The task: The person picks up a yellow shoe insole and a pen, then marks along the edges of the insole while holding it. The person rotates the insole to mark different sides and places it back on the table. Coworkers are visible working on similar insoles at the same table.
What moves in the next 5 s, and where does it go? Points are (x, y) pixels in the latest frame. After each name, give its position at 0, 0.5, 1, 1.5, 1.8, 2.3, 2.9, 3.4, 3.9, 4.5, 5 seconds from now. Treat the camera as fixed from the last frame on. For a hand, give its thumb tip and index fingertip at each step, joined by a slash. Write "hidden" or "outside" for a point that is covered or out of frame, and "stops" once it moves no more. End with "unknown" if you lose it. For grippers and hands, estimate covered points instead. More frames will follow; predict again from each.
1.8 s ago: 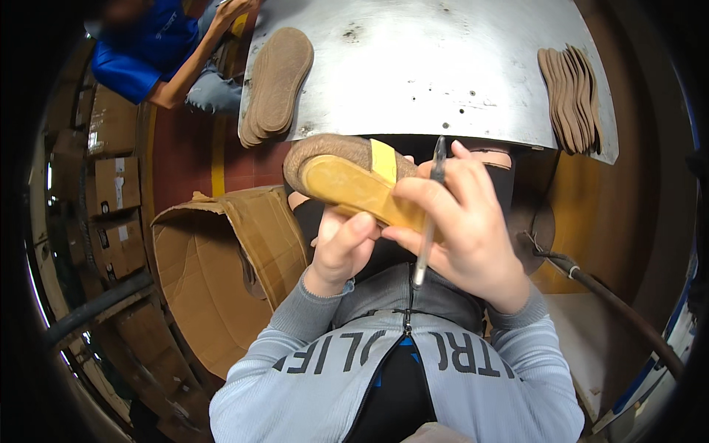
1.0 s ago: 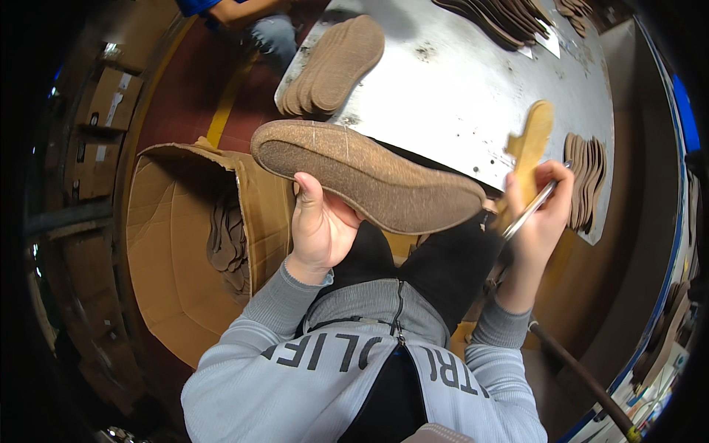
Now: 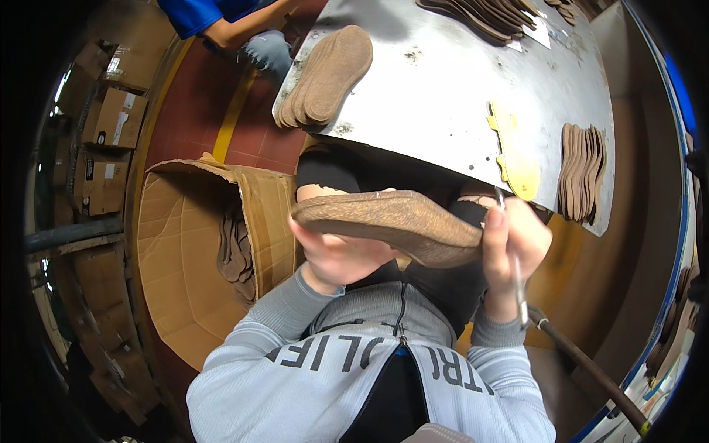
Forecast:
brown cork insole: (393, 221) (457, 265) (405, 178) (399, 193) (359, 180) (365, 191) (364, 195) (362, 192) (364, 189) (374, 185) (365, 175)
clear pen with black grip: (513, 260) (487, 194) (494, 292) (484, 302) (502, 295) (545, 250) (541, 248) (543, 249) (547, 252) (545, 252) (627, 333)
left hand: (291, 217)/(394, 188) (418, 265)/(458, 221) (405, 243)/(374, 133) (402, 243)/(368, 144) (397, 232)/(346, 136) (411, 251)/(351, 137) (408, 257)/(351, 139) (412, 257)/(349, 138) (412, 253)/(351, 139) (412, 243)/(354, 142) (396, 234)/(352, 132)
right hand: (480, 206)/(492, 234) (441, 184)/(468, 173) (445, 278)/(462, 294) (442, 273)/(454, 297) (463, 277)/(469, 281) (474, 256)/(478, 242) (458, 253)/(465, 245) (468, 254)/(473, 251) (469, 257)/(475, 250) (462, 251)/(471, 243) (529, 377)/(545, 368)

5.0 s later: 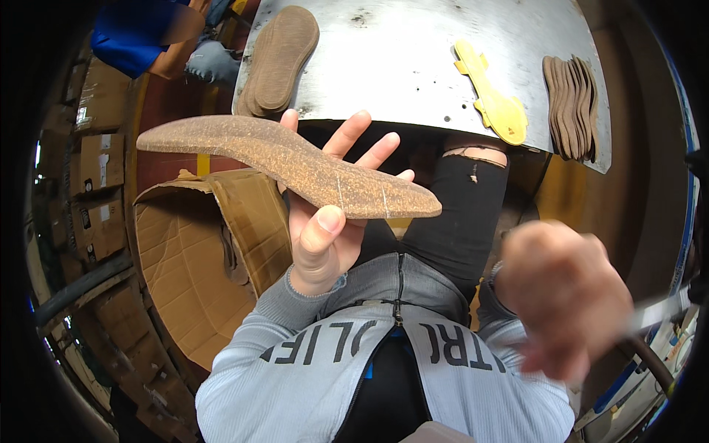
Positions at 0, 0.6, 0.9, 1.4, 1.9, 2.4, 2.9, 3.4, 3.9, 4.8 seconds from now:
brown cork insole: (290, 158) (250, 184) (245, 151) (295, 54) (241, 44) stops
clear pen with black grip: (648, 317) (586, 435) (581, 432) outside (501, 100) (433, 105) outside outside outside (495, 145)
left hand: (342, 215)/(291, 114) (313, 253)/(242, 119) (287, 228)/(278, 98) (255, 95)/(323, 76) (374, 127)/(414, 131) (432, 125)/(435, 137) outside outside outside (433, 175)/(458, 158)
right hand: (519, 376)/(538, 366) outside outside outside (482, 146)/(480, 123) (447, 133)/(459, 92) (293, 179)/(304, 175) (334, 224)/(339, 198) (352, 236)/(344, 229) (503, 127)/(512, 97)

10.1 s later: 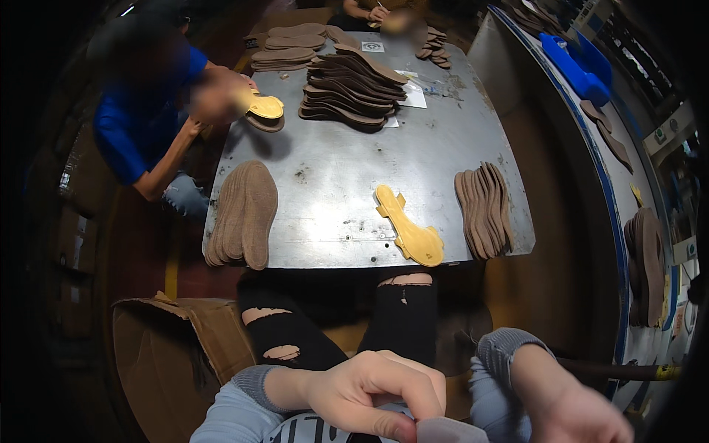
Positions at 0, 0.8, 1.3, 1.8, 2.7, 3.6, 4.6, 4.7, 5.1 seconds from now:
yellow insole template: (409, 228) (409, 228) (409, 228) (409, 228) (398, 223) (328, 306) (339, 322) stops
clear pen with black grip: hidden (519, 237) (536, 265) (401, 333) (416, 239) (370, 334) (388, 336) (389, 338) (394, 342)
brown cork insole: hidden (499, 204) (521, 195) (310, 270) (331, 311) (338, 280) (330, 300) stops
left hand: outside/(416, 436) outside (381, 394)/(403, 386) (315, 257)/(339, 248) (319, 276)/(356, 287) (323, 281)/(350, 279) (290, 300)/(329, 292) (290, 302)/(328, 291) (320, 332)/(322, 286)

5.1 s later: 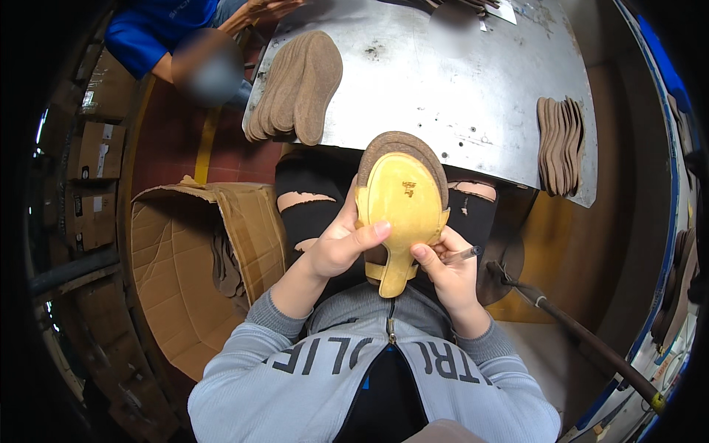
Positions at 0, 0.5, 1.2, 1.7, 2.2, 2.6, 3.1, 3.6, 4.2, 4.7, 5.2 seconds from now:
yellow insole template: (402, 217) (413, 222) (415, 224) (386, 205) (427, 247) (438, 246) (439, 242) (458, 230) (450, 233) (439, 245) (438, 251)
clear pen with black grip: (461, 255) (471, 265) (467, 266) (506, 221) (496, 243) (498, 238) (499, 232) (534, 213) (532, 216) (514, 232) (501, 240)
brown cork insole: (402, 195) (409, 204) (412, 207) (384, 186) (423, 227) (433, 226) (437, 223) (432, 226) (428, 233) (420, 230) (436, 224)
left hand: (384, 225)/(392, 171) (388, 234)/(389, 161) (399, 247)/(399, 177) (364, 217)/(368, 161) (409, 255)/(420, 212) (422, 256)/(422, 226) (421, 245)/(410, 225) (429, 268)/(429, 229) (422, 258)/(423, 247) (426, 277)/(428, 242) (414, 286)/(412, 271)
right hand: (416, 248)/(412, 240) (420, 255)/(425, 255) (422, 255)/(428, 253) (479, 220)/(452, 229) (476, 215)/(452, 184) (458, 223)/(451, 196) (453, 226)/(457, 194) (500, 189)/(499, 168) (498, 191)/(494, 167) (472, 215)/(470, 189) (465, 236)/(460, 209)

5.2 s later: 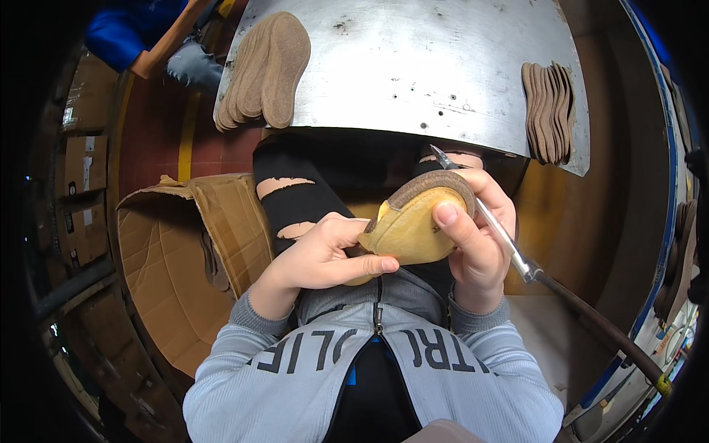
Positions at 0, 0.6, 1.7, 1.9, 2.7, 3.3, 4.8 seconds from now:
yellow insole template: (412, 229) (410, 223) (401, 226) (402, 230) (404, 234) (405, 228) (393, 220)
clear pen with black grip: (485, 214) (501, 205) (496, 213) (490, 219) (489, 217) (489, 205) (467, 196)
brown cork insole: (412, 199) (408, 200) (401, 202) (401, 207) (404, 208) (405, 205) (391, 195)
left hand: (394, 269)/(393, 251) (399, 257)/(406, 242) (394, 249)/(405, 222) (390, 260)/(402, 235) (397, 269)/(401, 170) (398, 262)/(398, 175) (379, 261)/(377, 174)
right hand: (442, 211)/(435, 181) (442, 180)/(431, 164) (436, 185)/(424, 168) (436, 197)/(427, 178) (434, 196)/(425, 179) (428, 179)/(421, 170) (420, 193)/(416, 166)

